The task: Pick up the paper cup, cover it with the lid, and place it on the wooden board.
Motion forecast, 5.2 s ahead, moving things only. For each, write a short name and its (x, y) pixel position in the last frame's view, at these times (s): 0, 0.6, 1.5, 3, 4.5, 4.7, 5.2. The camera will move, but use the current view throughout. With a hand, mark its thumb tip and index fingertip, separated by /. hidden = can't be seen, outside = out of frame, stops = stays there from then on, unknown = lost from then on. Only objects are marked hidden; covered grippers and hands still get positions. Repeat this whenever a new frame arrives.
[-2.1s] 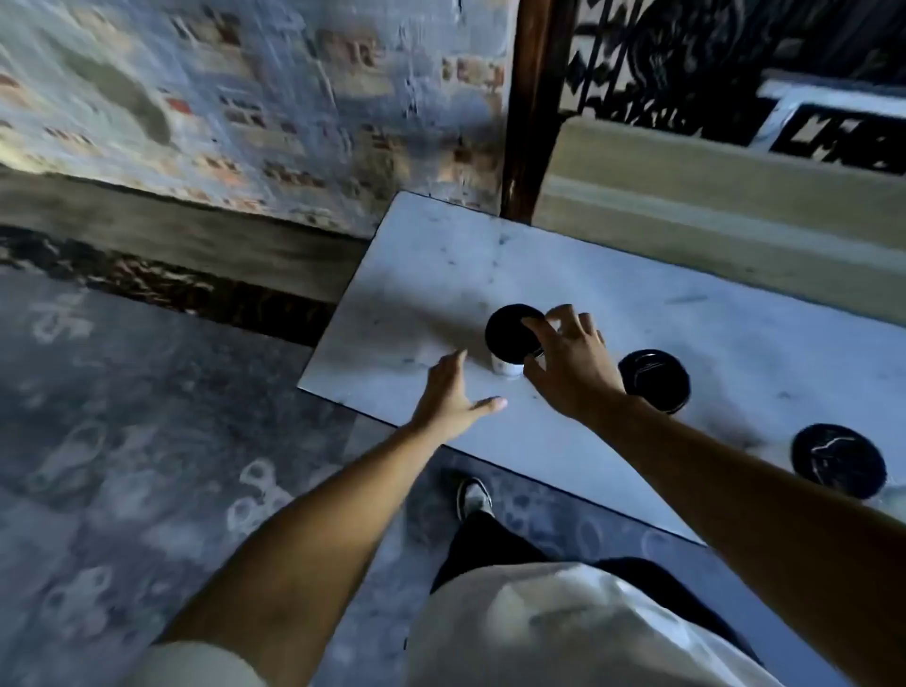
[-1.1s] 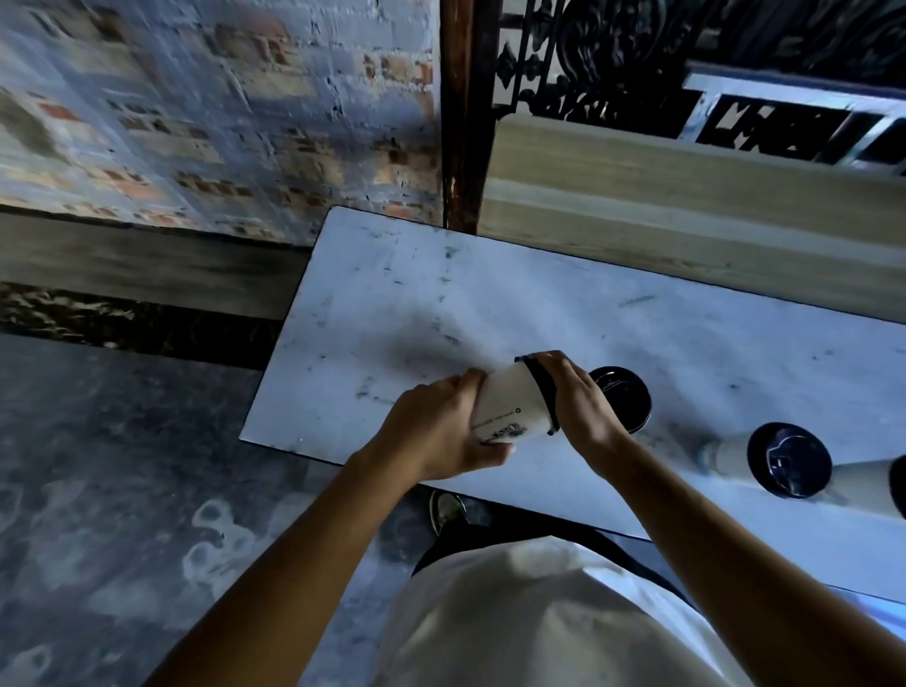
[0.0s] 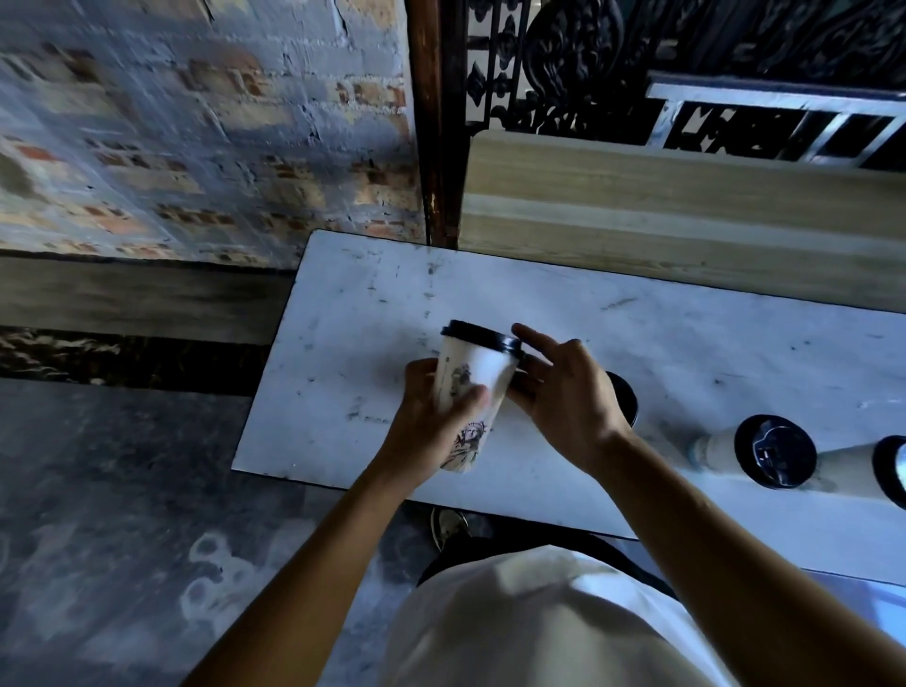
white paper cup with black lid: (471, 394) (504, 412) (500, 381) (675, 317) (509, 168) (496, 161) (493, 175)
left hand: (485, 385)/(453, 375) (469, 386)/(481, 392) (480, 391)/(463, 361) (658, 346)/(628, 318) (485, 208)/(481, 180) (477, 197)/(468, 168) (471, 222)/(474, 196)
right hand: (540, 346)/(504, 337) (537, 383)/(505, 388) (560, 370)/(538, 330) (694, 354)/(665, 308) (512, 206)/(529, 172) (503, 190)/(515, 158) (500, 207)/(500, 197)

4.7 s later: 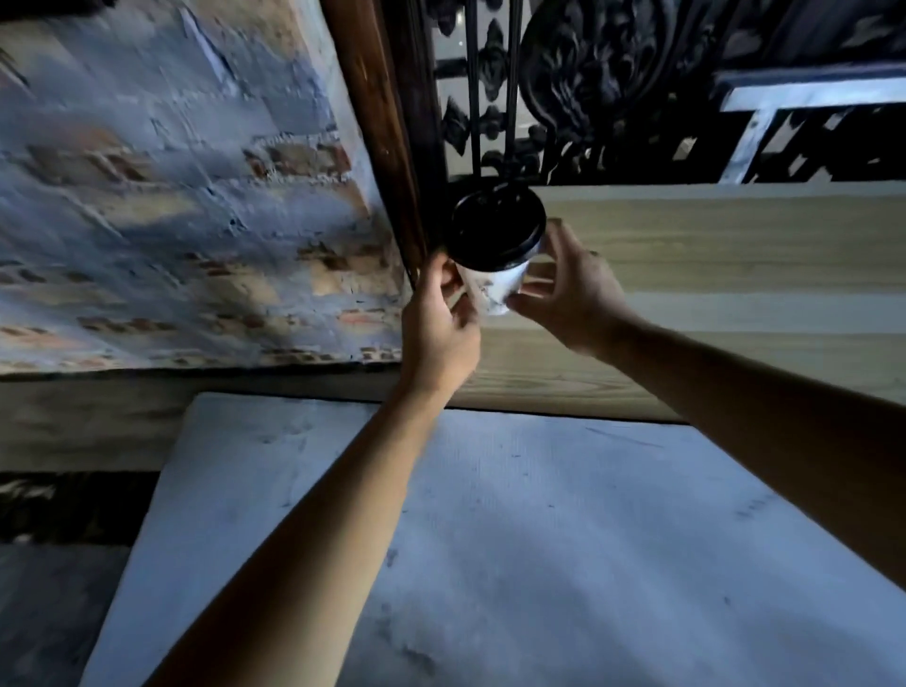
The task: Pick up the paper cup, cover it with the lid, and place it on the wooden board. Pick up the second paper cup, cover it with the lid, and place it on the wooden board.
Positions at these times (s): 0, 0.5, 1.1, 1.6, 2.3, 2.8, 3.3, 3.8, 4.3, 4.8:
white paper cup with black lid: (494, 248) (491, 266) (499, 267) stops
left hand: (466, 308)/(446, 260) (462, 343)/(465, 296) (441, 466)/(450, 395) outside outside unknown
right hand: (512, 296)/(526, 237) (509, 317)/(507, 297) (673, 407)/(668, 343) outside unknown

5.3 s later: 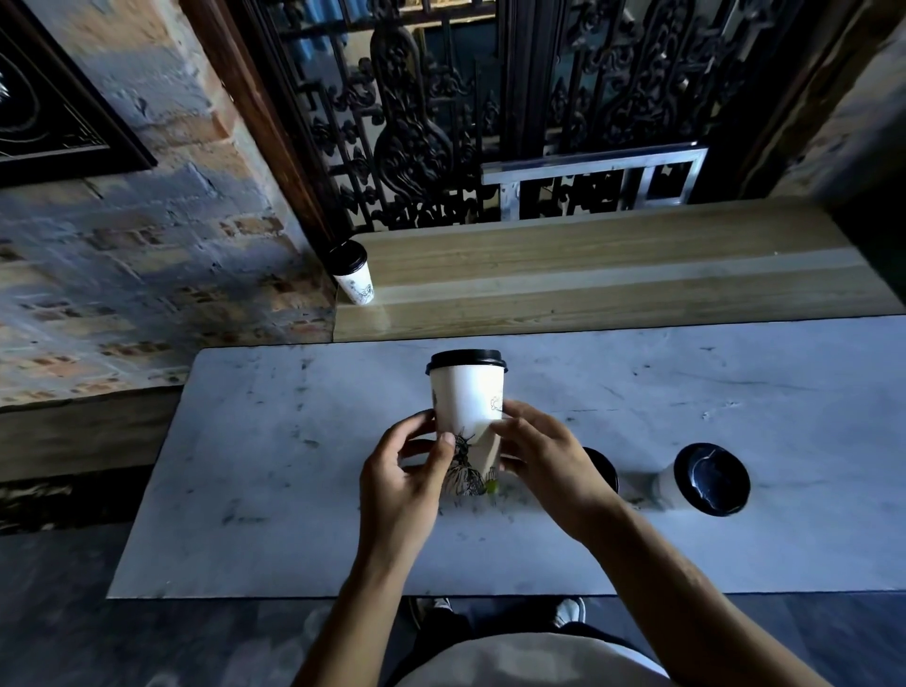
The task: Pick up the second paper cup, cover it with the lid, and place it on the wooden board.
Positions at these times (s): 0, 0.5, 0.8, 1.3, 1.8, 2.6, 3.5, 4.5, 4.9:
white paper cup with black lid: (467, 422) (465, 417) (439, 419) (392, 423) (341, 422) (338, 400) (412, 265) (437, 262) (436, 265)
left hand: (443, 436)/(435, 415) (429, 431)/(428, 405) (430, 436)/(417, 408) (364, 436)/(362, 409) (337, 447)/(332, 404) (328, 426)/(328, 401) (410, 310)/(400, 288) (425, 313)/(420, 281) (421, 337)/(420, 316)
right hand: (499, 426)/(478, 408) (490, 425)/(478, 399) (482, 425)/(474, 399) (424, 439)/(419, 417) (396, 438)/(396, 407) (389, 428)/(394, 385) (428, 306)/(435, 275) (454, 296)/(454, 274) (485, 308)/(488, 276)

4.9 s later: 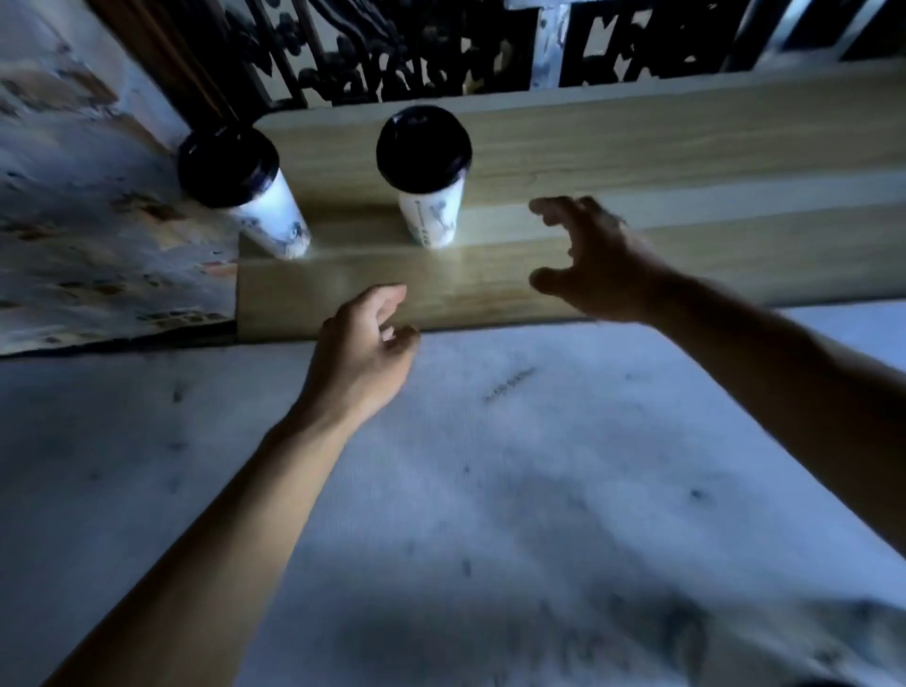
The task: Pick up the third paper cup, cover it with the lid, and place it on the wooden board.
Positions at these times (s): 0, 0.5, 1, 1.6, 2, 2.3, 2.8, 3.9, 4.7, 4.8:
white paper cup with black lid: (791, 678) (791, 678) outside outside outside outside outside outside outside outside
left hand: (405, 333)/(400, 286) outside/(639, 632) outside outside outside unknown
right hand: (533, 273)/(535, 202) outside outside outside outside outside outside outside outside outside

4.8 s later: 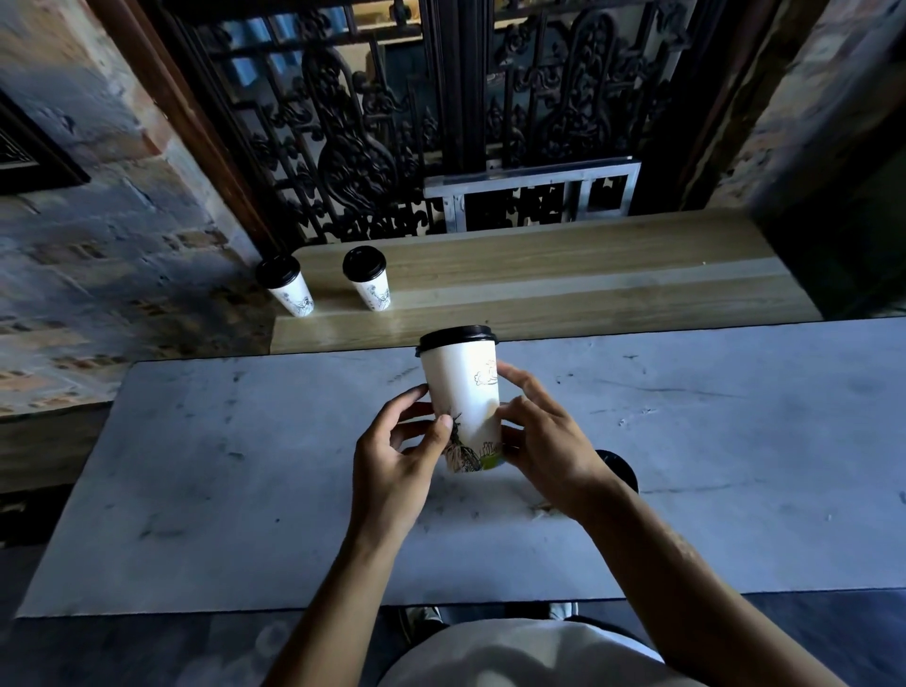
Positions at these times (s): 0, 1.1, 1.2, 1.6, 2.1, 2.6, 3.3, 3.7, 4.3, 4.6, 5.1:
white paper cup with black lid: (464, 398) (430, 384) (425, 382) (430, 377) (439, 368) (444, 375) (482, 375) (439, 319) (444, 269) stops
left hand: (449, 419)/(434, 389) (418, 399)/(406, 391) (416, 398)/(404, 388) (403, 399)/(411, 380) (427, 392)/(418, 378) (412, 406)/(424, 373) (461, 427)/(446, 395) (448, 370)/(419, 329) (435, 316)/(433, 281) (439, 315)/(431, 279) (447, 321)/(428, 295)
right hand: (503, 408)/(482, 369) (453, 406)/(455, 377) (446, 405)/(455, 373) (446, 399)/(453, 366) (486, 384)/(477, 355) (481, 400)/(467, 371) (488, 420)/(471, 384) (462, 361)/(457, 316) (456, 298)/(464, 274) (455, 301)/(461, 287) (462, 310)/(476, 285)

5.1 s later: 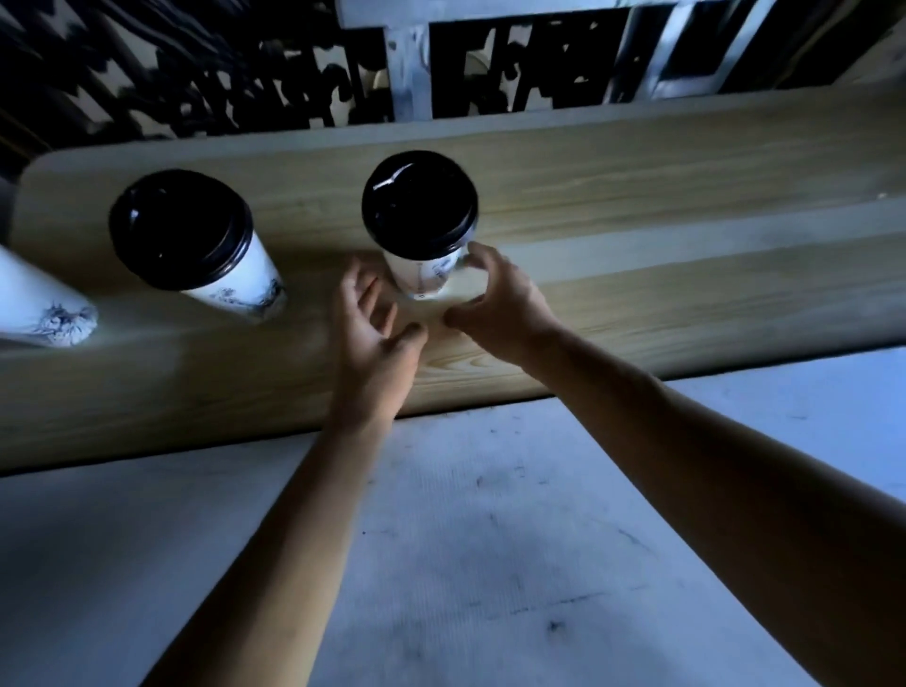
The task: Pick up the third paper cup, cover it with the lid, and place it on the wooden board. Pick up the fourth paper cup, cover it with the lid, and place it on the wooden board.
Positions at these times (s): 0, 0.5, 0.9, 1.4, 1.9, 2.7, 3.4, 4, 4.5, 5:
left hand: (420, 345)/(369, 280) outside outside outside unknown
right hand: (451, 320)/(473, 253) (894, 606)/(868, 560) outside unknown

